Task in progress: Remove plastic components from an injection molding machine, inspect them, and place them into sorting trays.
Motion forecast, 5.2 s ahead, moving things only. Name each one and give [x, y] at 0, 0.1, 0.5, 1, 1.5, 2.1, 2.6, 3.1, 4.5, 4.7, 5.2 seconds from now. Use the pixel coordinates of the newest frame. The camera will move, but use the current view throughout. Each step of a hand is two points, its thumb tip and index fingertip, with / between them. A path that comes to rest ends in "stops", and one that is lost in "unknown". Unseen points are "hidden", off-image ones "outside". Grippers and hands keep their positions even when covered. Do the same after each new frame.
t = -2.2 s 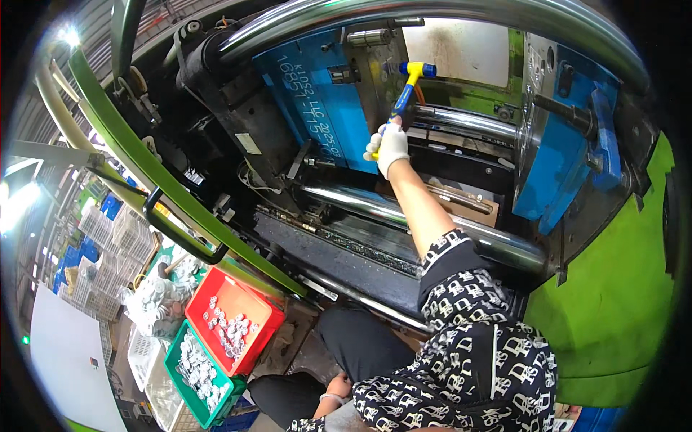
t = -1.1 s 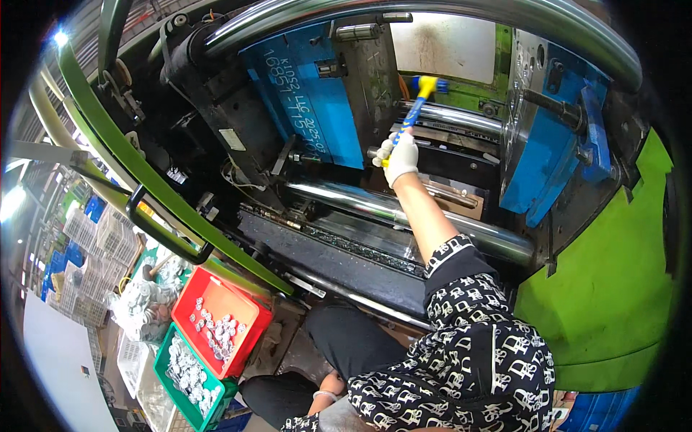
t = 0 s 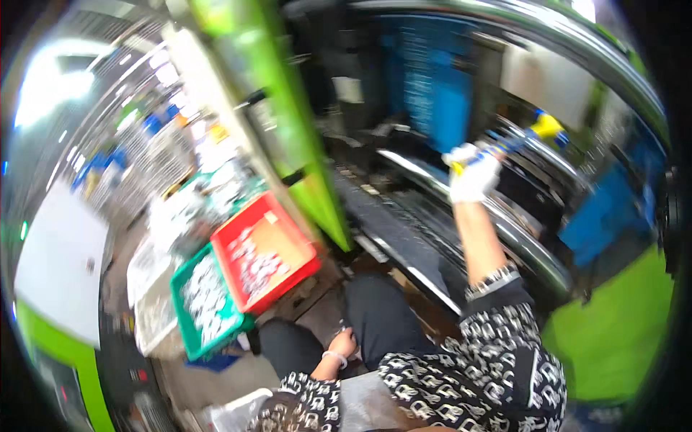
blue and yellow mallet: [508, 145] [493, 151] [271, 282] [274, 295] [259, 288] stops
green sliding machine door: [276, 119] [276, 119] [276, 119] [276, 119] [287, 127] [307, 135] [401, 199] [460, 237] [427, 247] stops
gray plastic runner: hidden hidden hidden hidden hidden hidden hidden hidden [426, 285] [426, 285] [408, 290]
left hand: [353, 335]/[352, 332] [351, 325]/[351, 320] [305, 309]/[297, 293] [284, 292]/[287, 299] [331, 324]/[335, 322] [340, 350]/[343, 340] unknown
right hand: [506, 150]/[479, 151] [490, 165]/[460, 165] [315, 317]/[311, 312] [301, 185]/[303, 159] [294, 180]/[303, 165] [337, 212]/[343, 191] [448, 307]/[457, 288] [516, 358]/[522, 348] [430, 309]/[444, 302] [430, 301]/[438, 295] [413, 305]/[417, 302]

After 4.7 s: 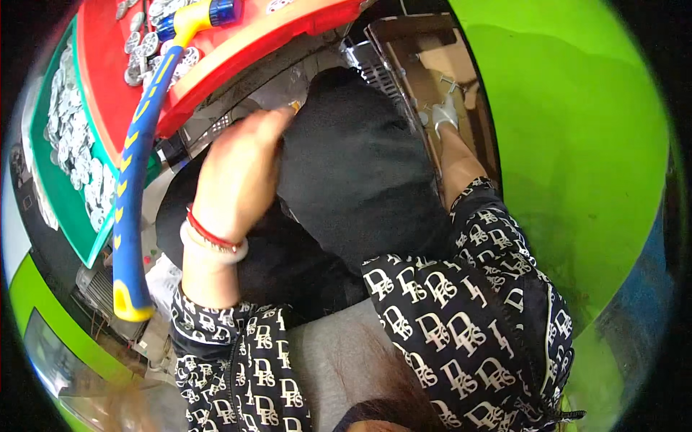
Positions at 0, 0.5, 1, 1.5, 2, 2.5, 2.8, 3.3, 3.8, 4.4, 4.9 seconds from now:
gray ridged plastic disc: hidden hidden hidden hidden hidden hidden hidden hidden hidden [395, 76] outside
gray plastic runner: [451, 86] [424, 83] hidden hidden hidden hidden hidden hidden hidden hidden hidden
left hand: [268, 141]/[285, 111] [277, 128]/[277, 104] [255, 101]/[263, 71] [250, 113]/[259, 82] [254, 144]/[249, 121] [258, 145]/[248, 122] [248, 129]/[248, 122] [247, 141]/[244, 121] [256, 109]/[260, 89] [252, 121]/[256, 97] [247, 59]/[246, 40]
right hand: [432, 103]/[442, 99] [424, 107]/[429, 104] [451, 244]/[452, 239] [434, 187]/[432, 185] [413, 97]/[414, 92] [413, 86]/[417, 86] [421, 123]/[423, 123] [418, 129]/[418, 133] [395, 67]/[394, 67] [397, 74]/[392, 74] [319, 18]/[314, 5]

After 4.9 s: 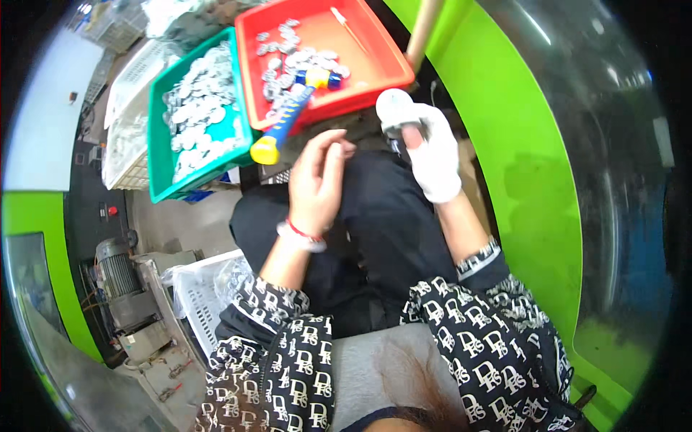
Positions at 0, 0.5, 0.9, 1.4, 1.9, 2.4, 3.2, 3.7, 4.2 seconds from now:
gray ridged plastic disc: [394, 106] [236, 127] [247, 121] [268, 117] [271, 120] [273, 121] [246, 139] [283, 119] [287, 131]
gray ridged plastic disc: [402, 127] [398, 69] [345, 68] [339, 83] [352, 85] [346, 89] [356, 67] [356, 73] [353, 87]
left hand: [338, 145]/[343, 127] [190, 136]/[222, 69] [186, 131]/[235, 50] [198, 128]/[254, 46] [196, 128]/[261, 43] [226, 124]/[259, 48] [208, 140]/[237, 109] [209, 129]/[269, 65] [245, 111]/[293, 75]
right hand: [406, 129]/[406, 114] [412, 45]/[386, 40] [340, 67]/[372, 23] [335, 140]/[387, 36] [351, 150]/[406, 41] [339, 152]/[375, 85] [379, 55]/[362, 80] [391, 56]/[364, 88] [384, 60]/[369, 99]

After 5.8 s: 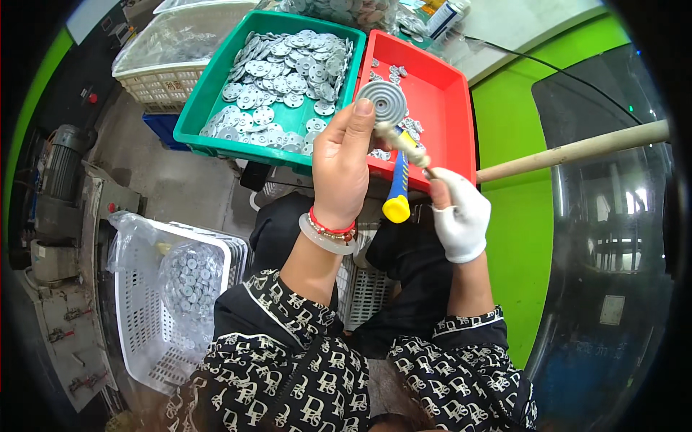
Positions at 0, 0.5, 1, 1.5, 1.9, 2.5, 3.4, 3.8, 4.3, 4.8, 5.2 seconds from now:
gray ridged plastic disc: hidden hidden hidden hidden hidden [412, 198] [415, 226] [350, 220] [172, 368] hidden hidden
gray ridged plastic disc: [382, 105] [383, 113] [389, 121] [385, 119] [390, 123] [435, 145] [418, 151] [342, 168] [179, 358] hidden hidden
thin rod with wrapped tip: [409, 150] [413, 159] [427, 166] [427, 157] [445, 151] [475, 155] [504, 168] [506, 152] hidden hidden hidden
left hand: [360, 105]/[391, 114] [365, 112]/[385, 118] [372, 117]/[390, 119] [372, 118]/[391, 128] [372, 122]/[395, 128] [402, 140]/[439, 137] [343, 144]/[416, 99] [293, 148]/[343, 140] [159, 359]/[163, 355] [173, 362]/[172, 357] [187, 366]/[166, 337]
right hand: [435, 178]/[437, 167] [435, 189]/[438, 181] [451, 192]/[456, 182] [450, 191]/[453, 181] [458, 189]/[461, 181] [446, 209]/[424, 194] [454, 221]/[431, 223] [462, 189]/[444, 194] [450, 128]/[452, 120] [482, 233]/[486, 222] [415, 335]/[414, 337]

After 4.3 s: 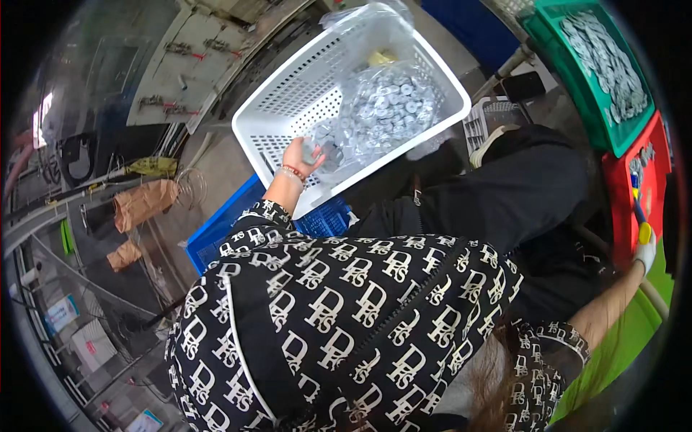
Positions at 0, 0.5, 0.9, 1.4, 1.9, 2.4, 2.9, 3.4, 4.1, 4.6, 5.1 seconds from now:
left hand: [306, 136]/[314, 136] [311, 150]/[310, 146] [455, 167]/[466, 122] [468, 169]/[459, 82] [447, 172]/[450, 91] [393, 141]/[401, 70] [380, 131]/[392, 58] [373, 134]/[383, 59] [371, 148]/[392, 68] [354, 144]/[375, 65] [398, 170]/[419, 98]
right hand: [648, 231]/[651, 228] [629, 309]/[631, 307] [494, 324]/[489, 324] [438, 322]/[430, 325] [494, 296]/[484, 306] [520, 287]/[514, 299] [515, 281]/[507, 282] [517, 283]/[515, 285] [521, 274]/[519, 275] [525, 270]/[522, 271] [532, 284]/[533, 285]

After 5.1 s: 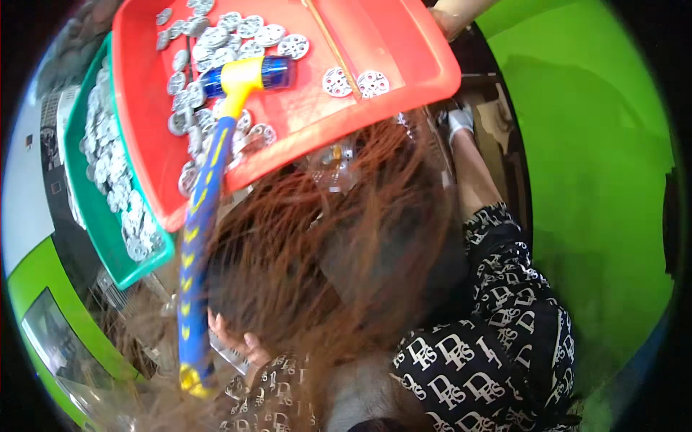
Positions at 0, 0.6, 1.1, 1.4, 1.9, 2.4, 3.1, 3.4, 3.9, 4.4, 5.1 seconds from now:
blue and yellow mallet: [208, 184] [208, 184] [208, 184] [208, 184] [208, 184] [208, 184] [208, 184] [208, 184] outside hidden outside
green sliding machine door: [600, 184] [600, 184] [600, 184] [600, 184] [600, 184] [540, 27] hidden hidden hidden hidden hidden
handful of small gray plastic wheels: hidden [299, 157] [274, 177] [256, 192] hidden hidden hidden hidden hidden hidden hidden
left hand: [250, 333]/[214, 314] [259, 204]/[270, 180] [252, 180]/[254, 166] [242, 194]/[246, 184] [235, 215]/[240, 210] [245, 215]/[247, 213] [245, 177]/[236, 172] [219, 115]/[232, 101] outside outside outside
right hand: [445, 100]/[448, 96] [290, 163]/[273, 150] [288, 154]/[258, 141] [479, 23]/[470, 9] [626, 279]/[640, 253] [637, 328]/[645, 310] unknown

